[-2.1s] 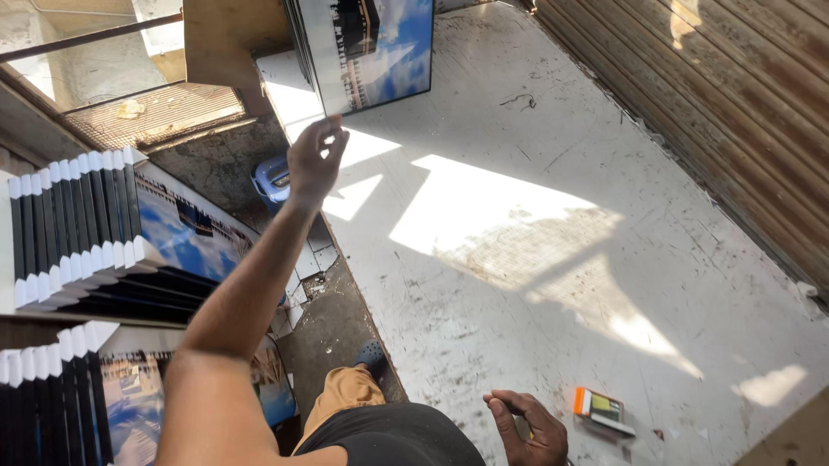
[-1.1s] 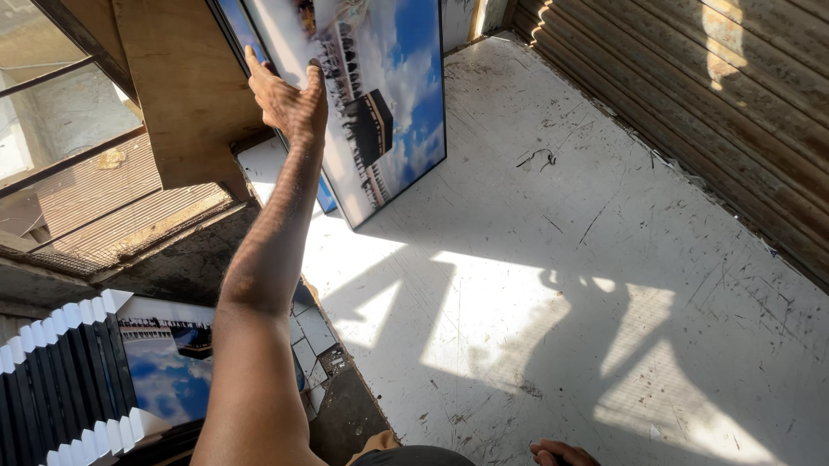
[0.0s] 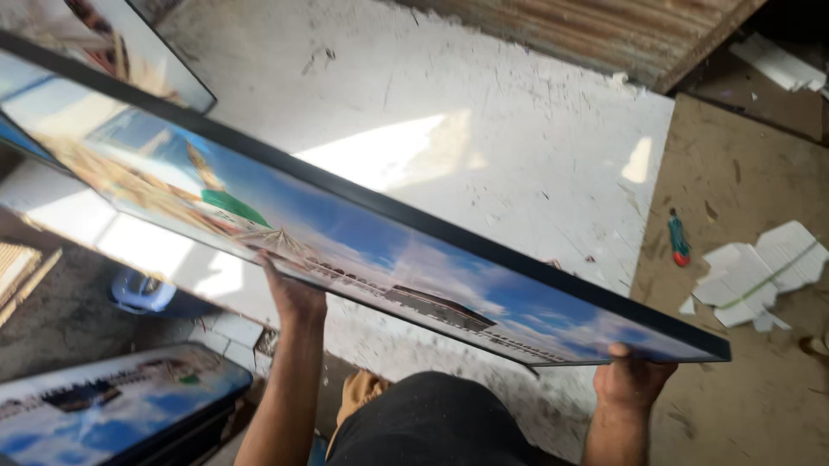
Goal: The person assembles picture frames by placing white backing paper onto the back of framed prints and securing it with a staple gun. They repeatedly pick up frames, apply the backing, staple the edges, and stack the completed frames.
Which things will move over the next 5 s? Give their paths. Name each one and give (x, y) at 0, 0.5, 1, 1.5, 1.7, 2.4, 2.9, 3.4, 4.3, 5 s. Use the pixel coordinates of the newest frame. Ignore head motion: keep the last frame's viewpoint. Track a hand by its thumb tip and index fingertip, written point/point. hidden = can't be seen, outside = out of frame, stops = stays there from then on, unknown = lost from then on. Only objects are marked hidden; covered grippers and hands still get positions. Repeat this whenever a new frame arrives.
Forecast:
large black-framed mosque print: (324, 239) (336, 241) (418, 261) (414, 272) (414, 271) (552, 267) (636, 294) (645, 288) (532, 264) (526, 258)
metal staple gun with yellow grip: hidden (484, 292) (484, 292) (484, 292) (484, 292) (484, 292) (484, 292) (484, 292) (467, 305) (609, 388)
white notched paper corner protector: hidden (590, 253) (590, 253) (590, 253) (592, 262) outside outside outside (719, 342) (666, 350)
left hand: (258, 261)/(280, 246) (278, 239)/(271, 235) (428, 216)/(402, 160) (426, 221)/(404, 209) (437, 225)/(416, 214) (646, 356)/(650, 329) (656, 355)/(666, 326) (633, 372)/(642, 357) (601, 409)/(611, 384) (592, 407)/(600, 388)
right hand: (616, 343)/(646, 318) (549, 357)/(560, 355) (605, 357)/(549, 317) (552, 282)/(561, 272) (556, 278)/(560, 272) (672, 384)/(673, 376) (637, 361)/(651, 356) (627, 375)/(627, 357) (473, 334)/(484, 306) (643, 401)/(609, 381)

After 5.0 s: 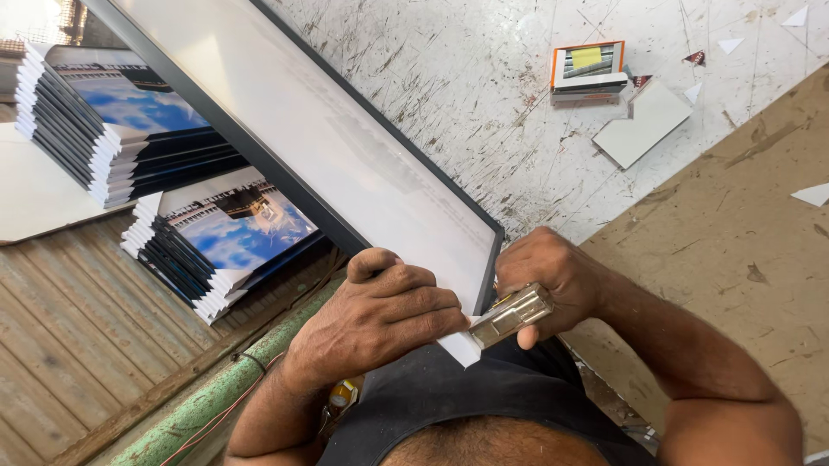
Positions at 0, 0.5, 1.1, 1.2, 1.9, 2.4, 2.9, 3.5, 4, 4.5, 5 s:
large black-framed mosque print: (311, 142) (307, 137) (272, 141) (263, 144) (331, 163) (556, 346) (477, 307) (367, 201) (347, 206) (366, 240) (376, 234)
metal staple gun with yellow grip: (512, 315) (492, 248) (511, 171) (511, 171) (511, 171) (511, 171) (511, 171) (511, 171) (511, 171) (511, 171) (606, 172)
white notched paper corner protector: (462, 344) (470, 340) (448, 390) (442, 400) outside hidden hidden hidden hidden hidden hidden
white notched paper corner protector: (642, 126) (642, 126) (642, 126) (633, 127) outside (725, 335) (569, 291) (375, 181) (359, 191) (387, 245) (319, 243)
left hand: (448, 333)/(466, 320) (451, 333)/(466, 320) (439, 347)/(460, 323) (441, 342)/(463, 317) (383, 196)/(362, 176) (501, 263)/(517, 259) (394, 183)/(395, 147) (390, 195)/(348, 121) (355, 206)/(347, 166) (348, 231)/(371, 208) (324, 243)/(353, 242)
right hand: (522, 350)/(529, 305) (486, 267)/(497, 262) (593, 170)/(624, 152) (609, 169)/(627, 162) outside (742, 411)/(744, 407) (569, 356)/(581, 349) (374, 200)/(370, 190) (367, 210)/(375, 182) (449, 215)/(441, 245) (582, 210)/(611, 176)

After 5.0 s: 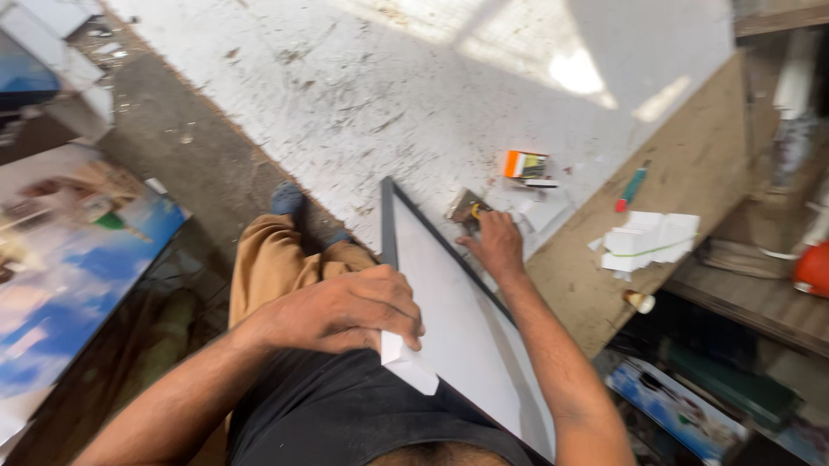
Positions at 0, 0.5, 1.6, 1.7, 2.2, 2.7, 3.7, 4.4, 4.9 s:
large black-framed mosque print: (479, 343) (497, 361) (489, 370) (490, 377) (490, 379) (491, 378) (621, 354) outside (567, 252)
metal staple gun with yellow grip: (471, 212) (485, 298) (465, 354) (477, 326) (479, 355) (460, 355) (492, 198) stops
white notched paper corner protector: (407, 364) (420, 373) (418, 374) (419, 375) (414, 374) (414, 374) (475, 195) hidden hidden
left hand: (385, 356)/(415, 345) (400, 372)/(426, 356) (400, 368)/(425, 342) (397, 372)/(422, 350) (397, 366)/(419, 350) (398, 366)/(420, 343) (407, 236)/(412, 183) (737, 235)/(715, 150) (621, 285)/(626, 263)
right hand: (457, 242)/(479, 218) (489, 312)/(492, 322) (473, 357)/(494, 382) (479, 328)/(489, 356) (486, 354)/(486, 375) (460, 353)/(471, 381) (575, 348)/(608, 318) outside (512, 300)/(510, 282)

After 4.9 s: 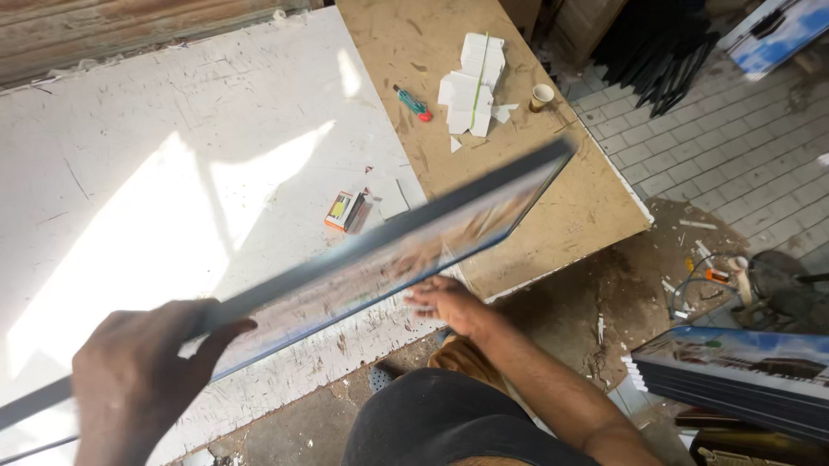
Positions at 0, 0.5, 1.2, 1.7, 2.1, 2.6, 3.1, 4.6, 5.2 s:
large black-framed mosque print: (311, 285) (228, 377) (227, 309) (228, 293) (284, 263) (284, 283) (268, 299) (269, 370) (262, 376)
metal staple gun with yellow grip: (343, 272) (343, 272) (343, 272) (343, 272) (343, 272) (343, 272) (343, 272) (448, 300) (402, 325)
white notched paper corner protector: (389, 198) (389, 198) (348, 225) (406, 199) (450, 235) (441, 230) (455, 259) (443, 323) (446, 330)
left hand: (243, 322)/(220, 322) (191, 400)/(174, 388) (437, 287)/(429, 260) (430, 257)/(420, 240) (459, 241)/(437, 211) (450, 245)/(435, 229) (452, 274)/(443, 263) (442, 339)/(434, 324) (446, 345)/(439, 332)
right hand: (415, 293)/(407, 284) (462, 296)/(459, 296) (356, 231)/(354, 230) (438, 204)/(434, 206) (460, 253)/(463, 238) (461, 250)/(462, 234) (460, 269)/(450, 266) (454, 288)/(451, 300) (411, 331)/(417, 332)

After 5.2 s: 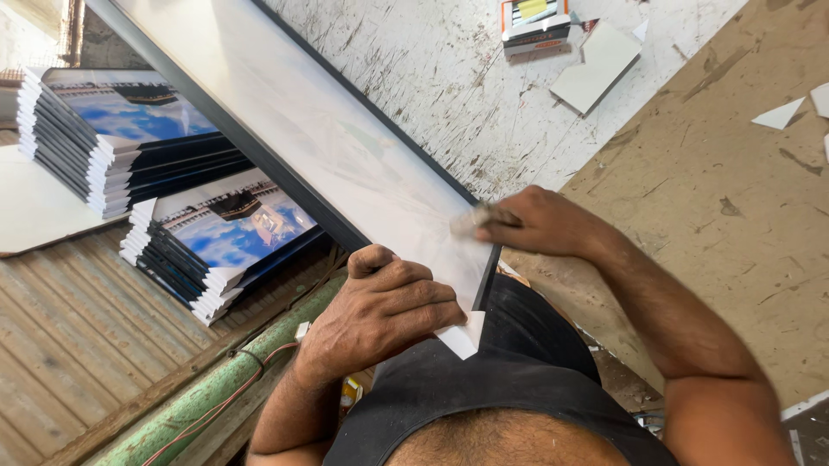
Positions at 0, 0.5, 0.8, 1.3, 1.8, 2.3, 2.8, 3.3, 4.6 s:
large black-framed mosque print: (304, 136) (290, 135) (272, 112) (308, 128) stops
metal staple gun with yellow grip: (484, 221) (517, 186) (551, 183) (550, 199) (457, 123) (475, 114) (416, 72) (406, 70) (470, 121)
white notched paper corner protector: (462, 335) (476, 355) (452, 342) (411, 262) (455, 231) (477, 243) (457, 191) (442, 207) (451, 275)
small orange staple box: (535, 18) (535, 18) (535, 18) (535, 18) (535, 18) (535, 18) (535, 18) (593, 76) hidden
left hand: (451, 331)/(461, 319) (452, 373)/(472, 323) (428, 306)/(456, 287) (494, 207)/(514, 150) (480, 110)/(496, 123) (498, 122)/(507, 120) (425, 72)/(456, 62) (431, 87)/(469, 62) (490, 173)/(533, 106)
right hand: (478, 242)/(488, 239) (503, 206)/(528, 184) (537, 199)/(555, 179) (650, 140)/(584, 152) (577, 191)/(600, 158) (603, 190)/(629, 150) (750, 27)/(755, 34) (579, 123)/(594, 110) (605, 22)/outside

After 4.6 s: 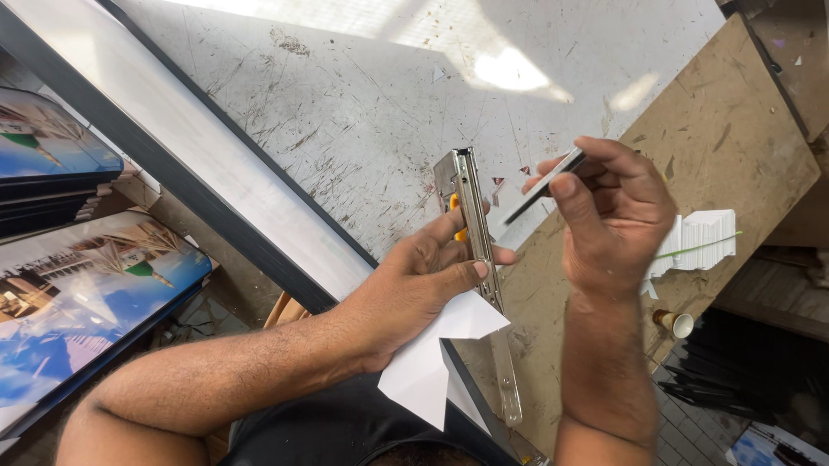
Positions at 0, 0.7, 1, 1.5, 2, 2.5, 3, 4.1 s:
large black-framed mosque print: (227, 181) (227, 181) (227, 181) (227, 181) (227, 181) (227, 181) (227, 181) (289, 112)
metal staple gun with yellow grip: (471, 227) (458, 227) (469, 237) (488, 246) (530, 277) (494, 302) (511, 313) (511, 313)
white notched paper corner protector: (435, 352) (431, 348) (440, 351) (444, 369) (456, 360) (482, 336) (539, 313) (519, 312)
strip of staples: (544, 185) (430, 190) hidden hidden hidden hidden hidden hidden
left hand: (483, 267)/(491, 215) (465, 251)/(472, 218) (473, 249)/(477, 221) (497, 280)/(499, 248) (526, 323)/(514, 309) (524, 319)/(508, 284) (570, 288)/(541, 258) (511, 336)/(531, 320)
right hand: (558, 181)/(574, 151) (578, 292)/(563, 238) (597, 397)/(579, 343) (532, 351)/(520, 268) (529, 331)/(555, 226) (473, 301)/(514, 293) (530, 341)/(527, 318) (505, 329)/(532, 328)

